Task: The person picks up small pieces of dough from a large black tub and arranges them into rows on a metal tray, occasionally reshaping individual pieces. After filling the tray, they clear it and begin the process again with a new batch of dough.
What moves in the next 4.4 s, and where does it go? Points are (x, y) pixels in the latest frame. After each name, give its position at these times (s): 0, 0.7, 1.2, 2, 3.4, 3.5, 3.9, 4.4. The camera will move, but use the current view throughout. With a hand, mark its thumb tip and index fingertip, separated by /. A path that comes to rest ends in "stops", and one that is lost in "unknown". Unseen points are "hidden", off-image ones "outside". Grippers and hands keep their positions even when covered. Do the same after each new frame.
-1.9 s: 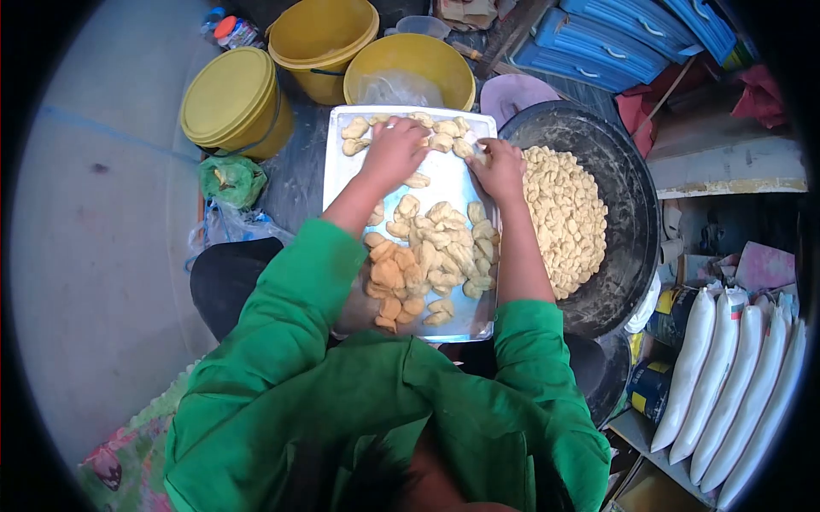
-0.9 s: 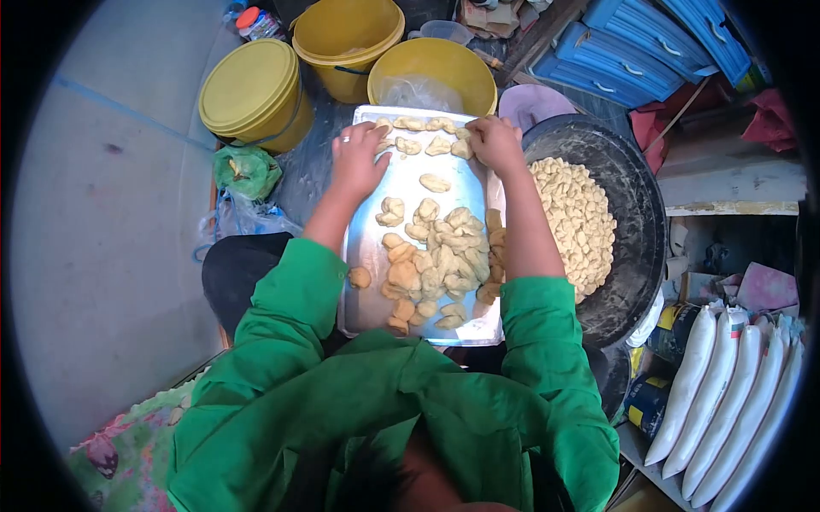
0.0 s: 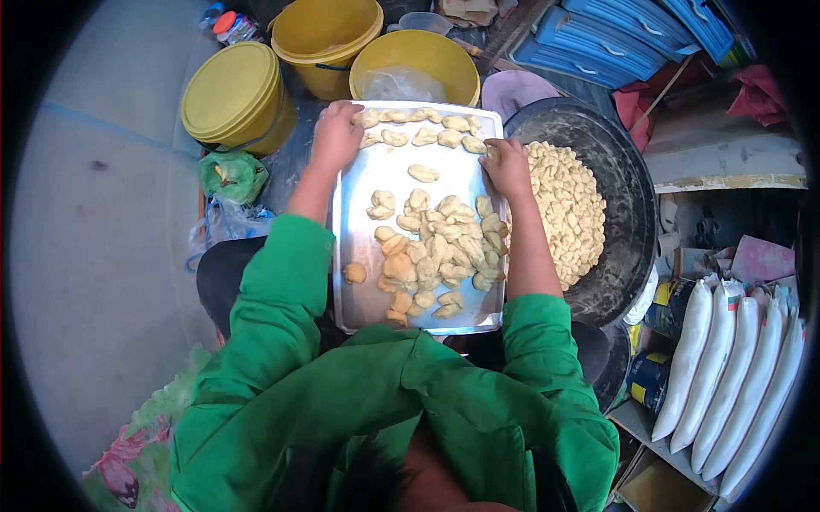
oval dough piece: (423, 173) (396, 158) hidden hidden (415, 155) stops
curved dough piece: (381, 205) (380, 200) (371, 168) (388, 154) stops
oblong dough piece: (484, 205) (484, 205) (484, 205) hidden (482, 164) (479, 165) (459, 157) (451, 156)
left hand: (361, 126)/(361, 110) (380, 198)/(371, 190) (364, 160)/(364, 158) (396, 162)/(394, 153) (400, 170)/(401, 148) (406, 166)/(405, 145) (412, 173)/(412, 154) (390, 170)/(388, 155)
right hand: (484, 158)/(490, 144) (393, 171)/(394, 155) (368, 183)/(370, 165) (427, 162)/(416, 150) (480, 171)/(486, 158) (474, 167)/(481, 149) (449, 170)/(455, 145) (455, 167)/(458, 151)

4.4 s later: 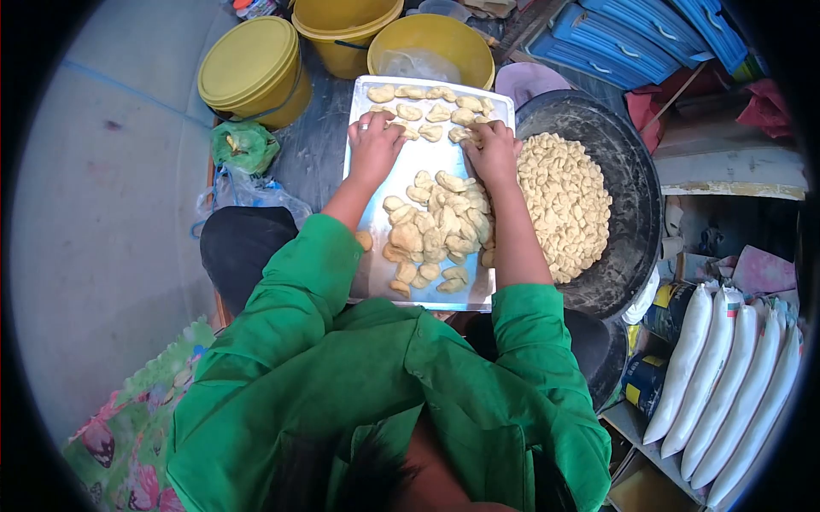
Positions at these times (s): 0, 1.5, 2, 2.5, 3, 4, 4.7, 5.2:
plump dough piece: (423, 180) (413, 153) (440, 148) (428, 152) (458, 154) hidden (458, 154) (458, 154)
small dough piece: (393, 204) (380, 152) (406, 148) (391, 149) (376, 149) stops
left hand: (403, 143)/(402, 128) (381, 158)/(380, 146) (407, 161)/(409, 145) (411, 164)/(413, 147) (434, 161)/(436, 149) (479, 145)/(481, 139) (374, 173)/(375, 156) (386, 182)/(386, 164)
right hand: (467, 145)/(471, 130) (420, 160)/(426, 147) (440, 158)/(451, 139) (417, 202)/(414, 187) (476, 165)/(477, 153) (495, 167)/(504, 153) (396, 173)/(396, 152) (396, 184)/(399, 166)

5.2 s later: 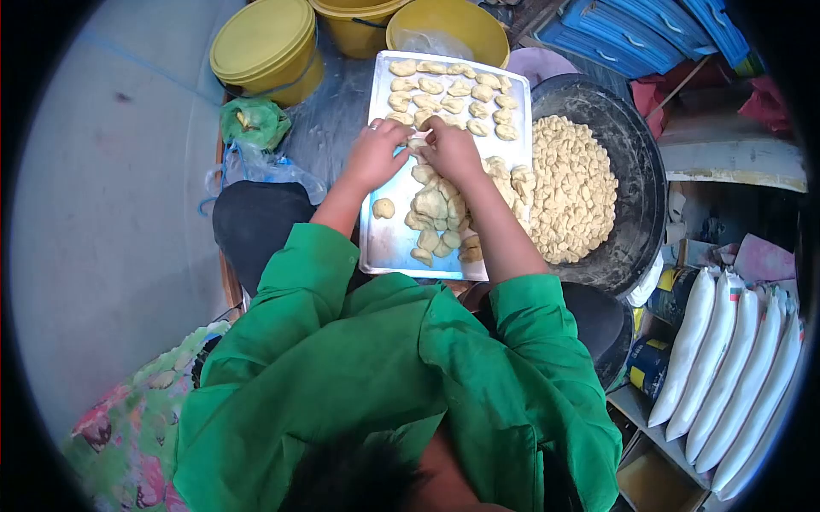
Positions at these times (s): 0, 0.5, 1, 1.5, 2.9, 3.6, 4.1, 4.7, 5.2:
lumpy dough piece: hidden hidden hidden hidden (388, 158) (397, 164) (420, 157) (420, 191) hidden
left hand: (410, 151)/(410, 134) (428, 157)/(429, 138) (448, 149)/(458, 136) (473, 151)/(478, 143) (388, 150)/(395, 141) (396, 167)/(404, 156) (415, 153)/(418, 141) (429, 196)/(429, 187) (433, 167)/(431, 159)
right hand: (419, 153)/(422, 136) (458, 136)/(462, 131) (487, 143)/(488, 137) (501, 164)/(501, 154) (426, 170)/(427, 160) (433, 166)/(444, 159) (421, 180)/(427, 148) (471, 167)/(470, 162) (471, 158)/(468, 141)

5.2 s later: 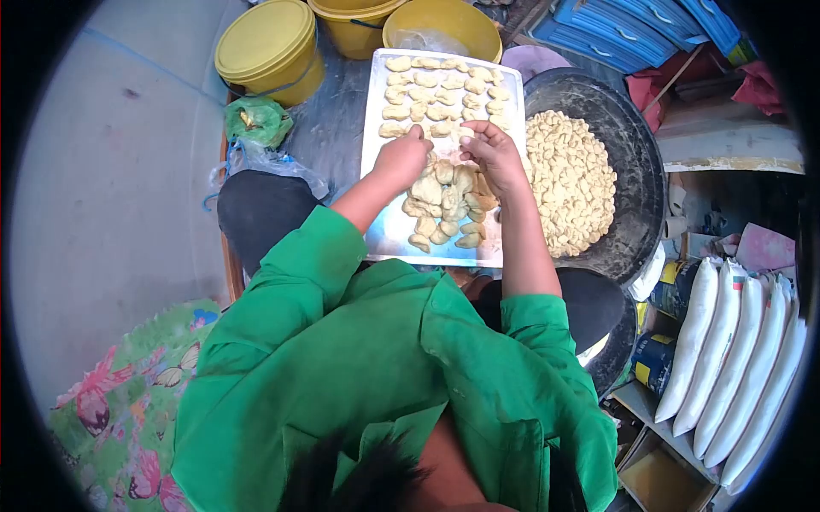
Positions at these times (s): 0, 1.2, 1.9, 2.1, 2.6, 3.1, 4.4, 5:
lumpy dough piece: hidden (420, 155) (424, 160) (435, 161) (419, 161) (392, 148) (397, 140) (418, 141)
left hand: (428, 156)/(426, 148) (418, 145)/(420, 142) (420, 135)/(421, 135) (434, 153)/(437, 152) (415, 149)/(415, 156) (374, 140)/(384, 126) (387, 132)/(388, 113) (416, 149)/(419, 136)
right hand: (464, 143)/(460, 128) (435, 177)/(434, 162) (429, 176)/(443, 166) (434, 164)/(446, 159) (415, 168)/(420, 146) (426, 132)/(430, 132) (394, 148)/(389, 122) (407, 144)/(416, 136)

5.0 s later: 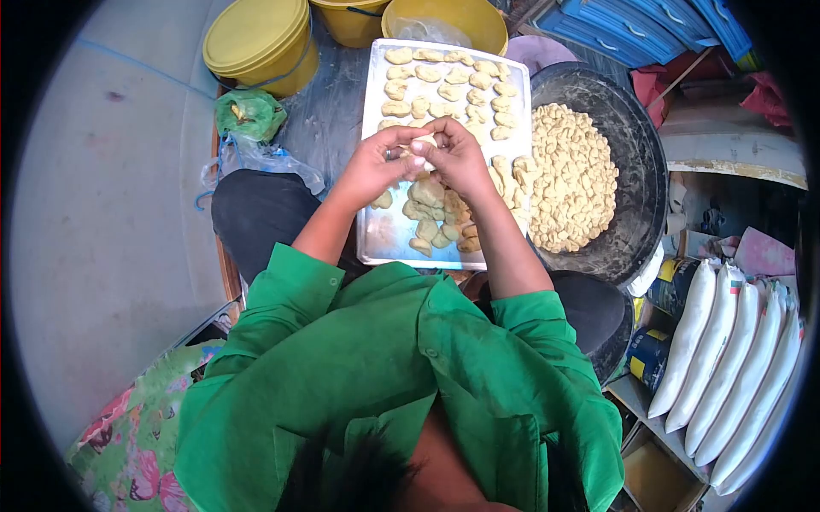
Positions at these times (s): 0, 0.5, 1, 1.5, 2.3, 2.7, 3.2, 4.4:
lumpy dough piece: (422, 145) (420, 106) hidden hidden hidden hidden hidden hidden
left hand: (421, 154)/(423, 138) (412, 133)/(408, 115) (404, 143)/(407, 132) (427, 153)/(430, 148) (461, 159)/(466, 153) (480, 184)/(486, 174) (463, 232)/(473, 223) (426, 176)/(433, 166)
right hand: (411, 148)/(420, 138) (419, 88)/(428, 88) (433, 85)/(442, 83) (444, 157)/(444, 138) (486, 174)/(492, 162) (503, 157)/(511, 150) (492, 207)/(496, 200) (462, 181)/(470, 168)

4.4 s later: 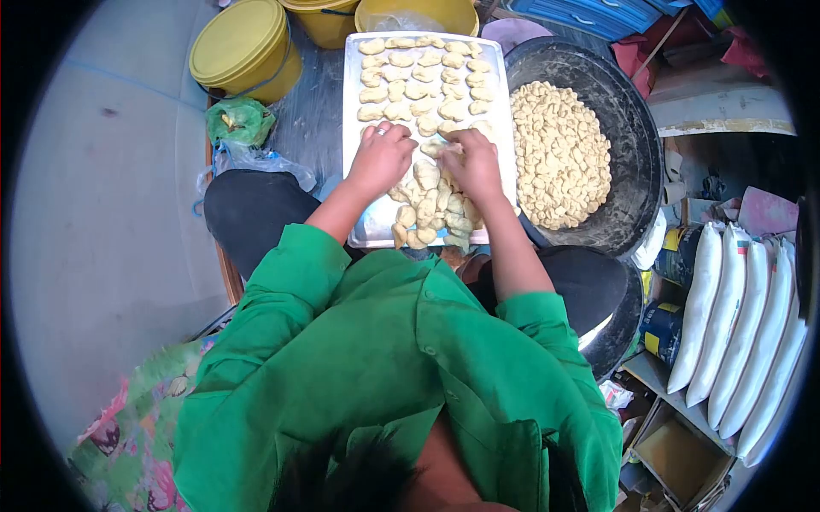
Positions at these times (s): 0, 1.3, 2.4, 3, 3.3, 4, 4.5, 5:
large flat dough piece: (427, 174) (427, 174) hidden (413, 167) (421, 165) (379, 170) stops
left hand: (407, 154)/(412, 144) (423, 255)/(442, 218) (401, 177)/(399, 165) (403, 195)/(407, 159) (414, 181)/(412, 159) (382, 163)/(389, 146) (392, 177)/(399, 168) (440, 198)/(446, 190)
right hand: (442, 155)/(449, 141) (463, 238)/(489, 187) (421, 176)/(429, 157) (410, 172)/(417, 162) (425, 169)/(424, 154) (452, 163)/(452, 144) (432, 203)/(431, 192) (485, 181)/(484, 174)

